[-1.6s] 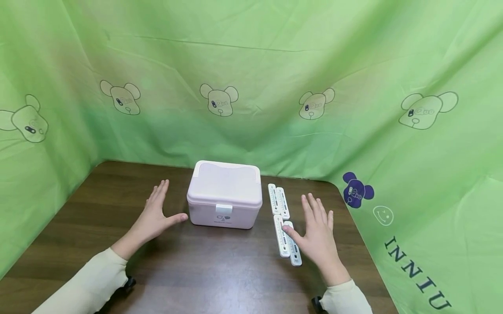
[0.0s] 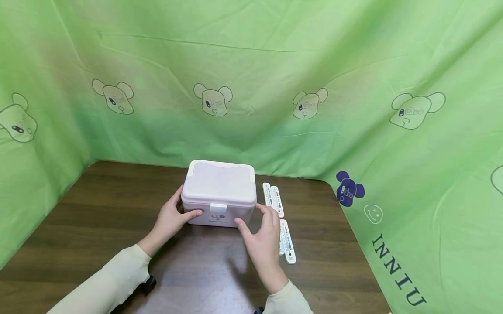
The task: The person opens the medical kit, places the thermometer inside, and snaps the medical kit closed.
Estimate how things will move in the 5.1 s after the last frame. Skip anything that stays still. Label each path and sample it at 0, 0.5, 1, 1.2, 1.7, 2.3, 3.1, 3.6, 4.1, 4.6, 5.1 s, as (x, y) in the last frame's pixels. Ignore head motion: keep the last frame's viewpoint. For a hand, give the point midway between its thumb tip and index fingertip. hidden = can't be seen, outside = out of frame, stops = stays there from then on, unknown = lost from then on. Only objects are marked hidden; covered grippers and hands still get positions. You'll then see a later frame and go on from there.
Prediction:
right hand: (259, 212) (241, 213) (234, 211) (237, 209) (239, 206) (240, 206) (242, 207) (241, 213) (239, 213) (249, 214) (275, 204)

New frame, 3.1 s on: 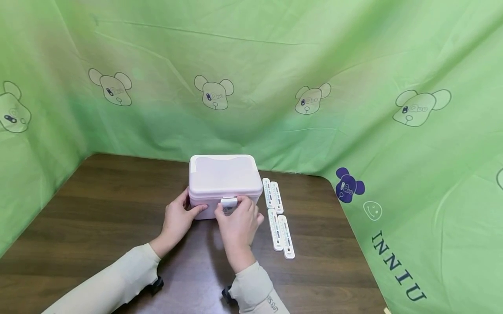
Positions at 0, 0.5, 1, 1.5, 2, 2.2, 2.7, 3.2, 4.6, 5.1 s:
left hand: (214, 194) (214, 194) (214, 195) (213, 195) (211, 194) (212, 193) (209, 191) (205, 195) (204, 174) (209, 149)
right hand: (242, 203) (241, 208) (239, 209) (249, 209) (275, 200) (272, 198) (266, 201) (264, 208) (273, 183) (275, 157)

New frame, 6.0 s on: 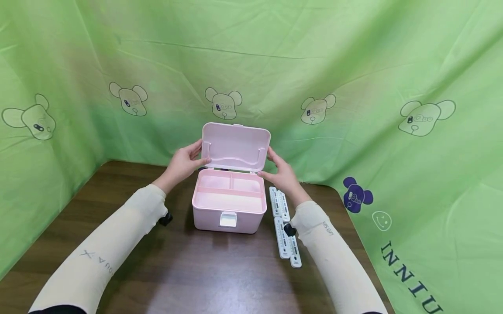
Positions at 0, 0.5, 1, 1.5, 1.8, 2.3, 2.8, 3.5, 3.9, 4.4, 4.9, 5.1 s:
left hand: (220, 149) (220, 159) (218, 165) (217, 169) (216, 170) (216, 172) (213, 181) (214, 203) stops
right hand: (276, 159) (274, 167) (274, 173) (274, 178) (274, 180) (274, 181) (279, 183) (294, 202) (301, 217) (306, 234) (308, 248) (308, 253)

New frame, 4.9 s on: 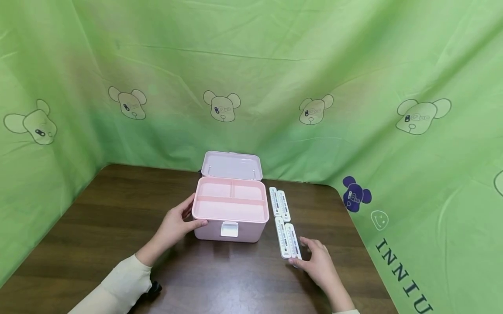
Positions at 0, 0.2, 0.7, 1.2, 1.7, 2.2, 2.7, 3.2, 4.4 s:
thermometer in white case: (292, 244) (293, 244) (294, 244) (300, 242) (307, 233) (303, 209) (288, 194) (266, 197) (247, 210)
right hand: (308, 249) (308, 253) (309, 261) (322, 258) (332, 245) (329, 221) (316, 203) (297, 198) (274, 207)

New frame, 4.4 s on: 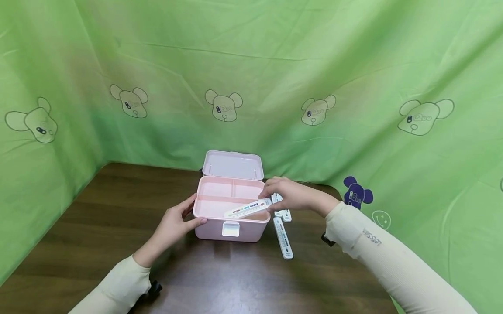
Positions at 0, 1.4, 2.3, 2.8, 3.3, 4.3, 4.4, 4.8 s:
thermometer in white case: (248, 209) (222, 213) stops
right hand: (276, 206) (254, 214) (253, 217) (259, 213) (284, 206) (307, 241) (306, 243) (302, 246)

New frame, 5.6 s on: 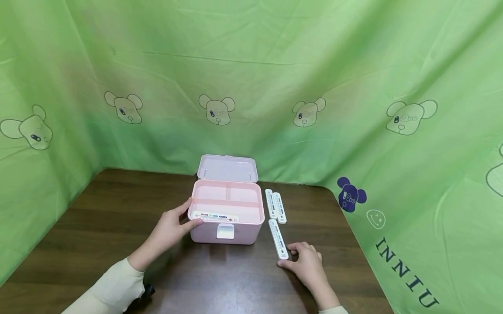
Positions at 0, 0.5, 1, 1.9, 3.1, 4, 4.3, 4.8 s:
thermometer in white case: (279, 239) (277, 238) (279, 239) (297, 210) (260, 203) (249, 202) (240, 203) (231, 204)
right hand: (295, 255) (298, 255) (307, 251) (329, 220) (292, 199) (277, 198) (271, 198) (262, 201)

